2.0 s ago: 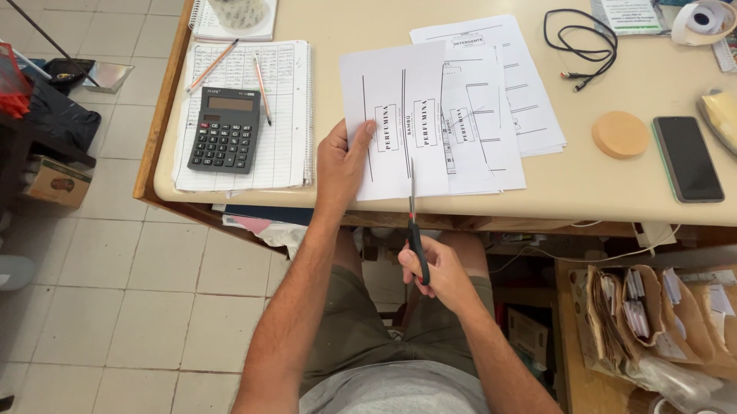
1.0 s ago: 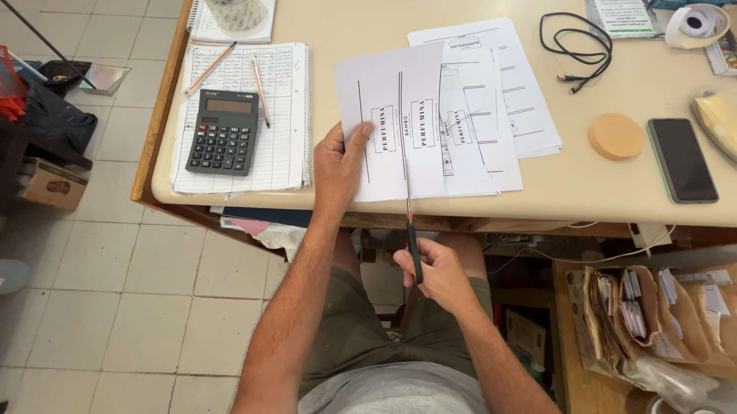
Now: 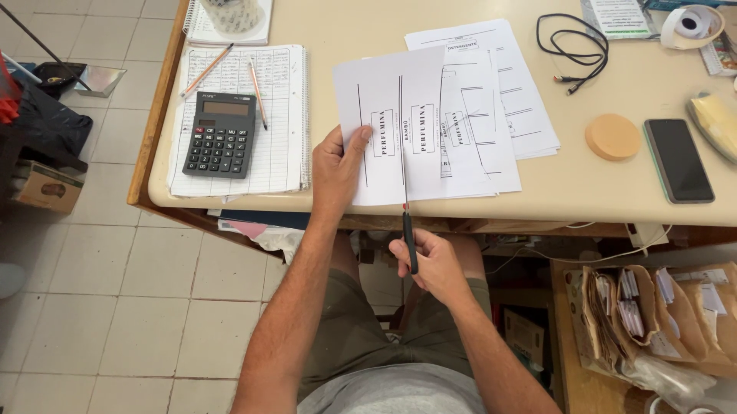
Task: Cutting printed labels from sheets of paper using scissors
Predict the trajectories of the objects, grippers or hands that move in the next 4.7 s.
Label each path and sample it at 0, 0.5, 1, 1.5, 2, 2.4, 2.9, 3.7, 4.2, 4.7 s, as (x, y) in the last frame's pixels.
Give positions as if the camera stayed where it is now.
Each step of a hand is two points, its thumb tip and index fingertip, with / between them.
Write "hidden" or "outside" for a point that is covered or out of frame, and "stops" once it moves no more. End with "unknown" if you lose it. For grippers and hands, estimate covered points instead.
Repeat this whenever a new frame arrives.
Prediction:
black-handled scissors: (407, 213) (406, 206) (407, 200) (409, 186) (410, 180) (421, 184) (426, 191) (428, 179) (426, 173) (434, 170)
white PERFUMINA label sheet: (389, 127) (390, 127) (390, 125) (393, 128) (396, 129) (408, 136) (419, 145) (421, 148) (416, 143) (418, 141)
left hand: (367, 120)/(372, 137) (365, 121)/(373, 134) (365, 120)/(373, 135) (369, 121)/(378, 135) (371, 123)/(377, 137) (385, 132)/(388, 150) (393, 142)/(395, 158) (398, 145)/(399, 159) (393, 140)/(393, 154) (387, 113)/(386, 138)
right hand: (390, 242)/(397, 253) (388, 232)/(396, 247) (389, 221)/(396, 235) (388, 215)/(400, 230) (392, 210)/(403, 226) (396, 217)/(409, 231) (407, 226)/(418, 239) (408, 212)/(418, 223) (404, 203)/(414, 215) (409, 199)/(418, 209)

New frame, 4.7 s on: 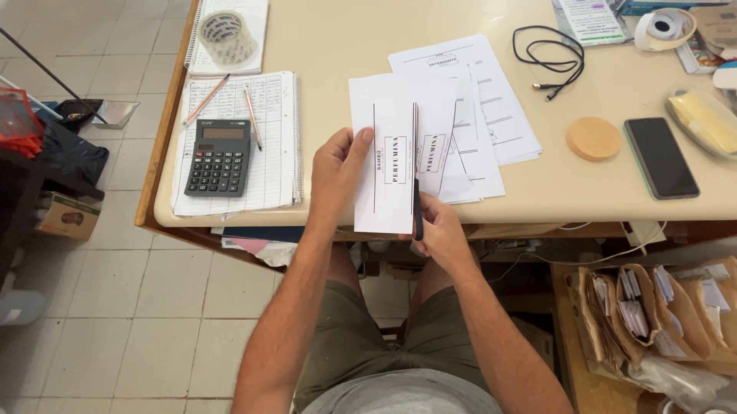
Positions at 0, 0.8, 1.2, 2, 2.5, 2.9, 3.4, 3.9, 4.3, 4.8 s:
black-handled scissors: (417, 181) (420, 178) (419, 174) (417, 165) (411, 155) (434, 183) (408, 245) stops
white PERFUMINA label sheet: (398, 154) (401, 158) (401, 157) (395, 158) (379, 158) (357, 143) (363, 140) stops
left hand: (367, 130)/(370, 153) (371, 132)/(372, 158) (371, 131)/(372, 156) (369, 132)/(370, 156) (361, 132)/(365, 156) (335, 122)/(338, 149) (341, 119)/(343, 147) stops
right hand: (395, 209)/(404, 218) (400, 207)/(406, 218) (402, 201)/(405, 215) (403, 196)/(408, 209) (400, 187)/(405, 204) (409, 214)/(416, 229) (395, 279)/(398, 285) (394, 275)/(397, 282) stops

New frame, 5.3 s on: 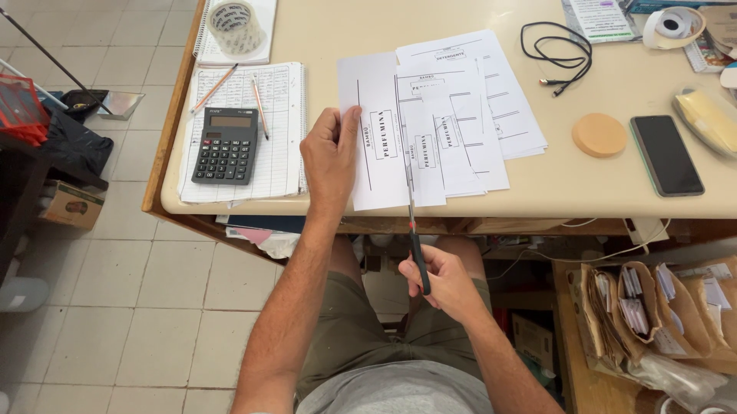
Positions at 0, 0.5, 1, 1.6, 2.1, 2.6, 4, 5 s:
black-handled scissors: (413, 229) (414, 225) (413, 222) (413, 216) (413, 216) (414, 210) (413, 192) (413, 178)
white PERFUMINA label sheet: (374, 131) (378, 134) (377, 136) (381, 139) (380, 140) (383, 143) (382, 151) (383, 157)
left hand: (354, 109)/(354, 137) (357, 112)/(359, 140) (358, 115)/(358, 142) (362, 118)/(361, 146) (362, 119)/(362, 146) (363, 121)/(364, 147) (364, 128)/(366, 152) (365, 133)/(368, 160)
right hand: (400, 264)/(406, 272) (398, 259)/(405, 265) (398, 253)/(404, 262) (395, 245)/(402, 254) (396, 245)/(404, 257) (395, 231)/(402, 245) (389, 221)/(402, 231) (394, 213)/(403, 220)

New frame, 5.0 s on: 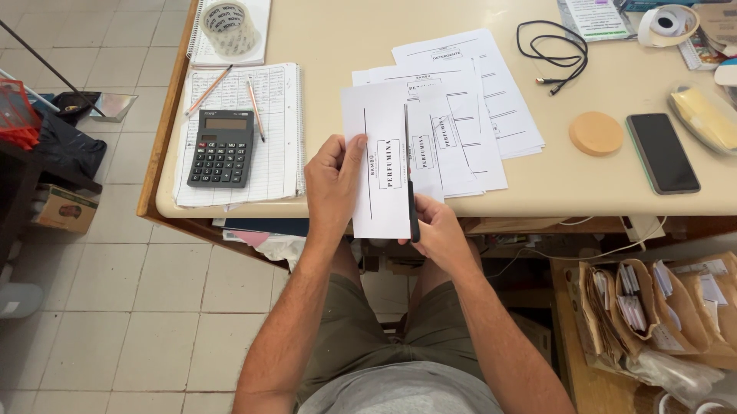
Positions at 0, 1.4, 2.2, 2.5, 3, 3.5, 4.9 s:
black-handled scissors: (410, 181) (405, 161) (430, 179) (434, 204) (438, 208) (447, 194) (401, 247)
white PERFUMINA label sheet: (379, 160) (375, 167) (353, 152) (360, 155) (358, 158) (349, 175) (362, 124)
left hand: (361, 136)/(364, 163) (358, 142)/(362, 165) (331, 136)/(338, 161) (340, 136)/(346, 160) (337, 137)/(343, 152) (320, 171)/(319, 172) (350, 134)/(356, 154)
right hand: (391, 216)/(400, 223) (388, 195)/(397, 206) (406, 208)/(410, 226) (409, 229)/(408, 243) (408, 231)/(403, 238) (400, 218)/(409, 220) (389, 274)/(388, 281)

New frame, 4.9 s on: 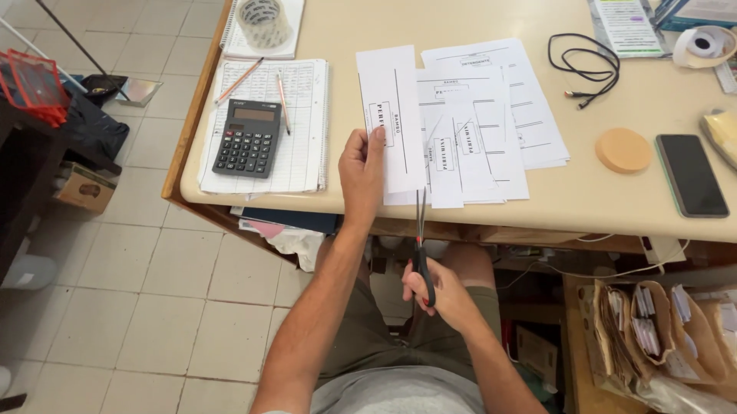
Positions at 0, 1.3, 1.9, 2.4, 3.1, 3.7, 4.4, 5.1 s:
black-handled scissors: (419, 245) (411, 220) (413, 217) (413, 215) (412, 206) (413, 204) (418, 211) (423, 212)
white PERFUMINA label sheet: (391, 120) (396, 120) (397, 119) (395, 119) (399, 121) (402, 123) (407, 132) (412, 140)
left hand: (378, 129)/(382, 150) (378, 126)/(383, 148) (381, 129)/(385, 149) (379, 128)/(384, 148) (383, 129)/(388, 150) (385, 130)/(389, 152) (392, 142)/(395, 166) (399, 151)/(399, 174)
right hand: (405, 271)/(403, 278) (398, 247)/(402, 256) (397, 245)/(403, 254) (396, 245)/(405, 257) (394, 234)/(404, 248) (395, 231)/(404, 244) (396, 233)/(406, 250) (401, 233)/(408, 249)

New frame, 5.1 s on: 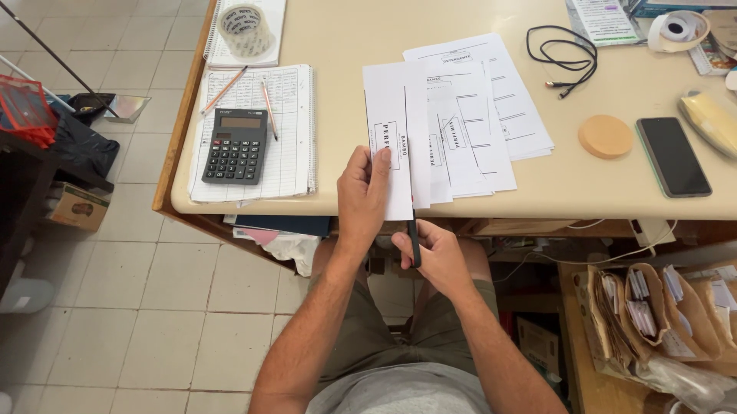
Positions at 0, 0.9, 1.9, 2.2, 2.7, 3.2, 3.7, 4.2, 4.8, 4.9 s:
black-handled scissors: (412, 210) (413, 206) (421, 194) (422, 193) (424, 184) (424, 176) (423, 167) (421, 160) (434, 137) (437, 134)
white PERFUMINA label sheet: (396, 140) (395, 148) (404, 156) (404, 156) (408, 158) (406, 160) (404, 162) (401, 164) (383, 165) (380, 167)
left hand: (384, 152)/(386, 175) (385, 158)/(386, 181) (395, 166)/(397, 186) (396, 165)/(397, 186) (400, 166)/(400, 190) (397, 168)/(396, 196) (396, 167)/(396, 193) (394, 166)/(394, 192) (386, 161)/(388, 184) (376, 164)/(379, 186)
right hand: (392, 233)/(400, 248) (391, 229)/(403, 246) (398, 223)/(409, 233) (401, 222)/(410, 233) (400, 212)/(405, 223) (400, 200)/(403, 207) (401, 197)/(405, 206) (403, 193)/(408, 203) (404, 158)/(408, 177) (407, 155)/(408, 174)

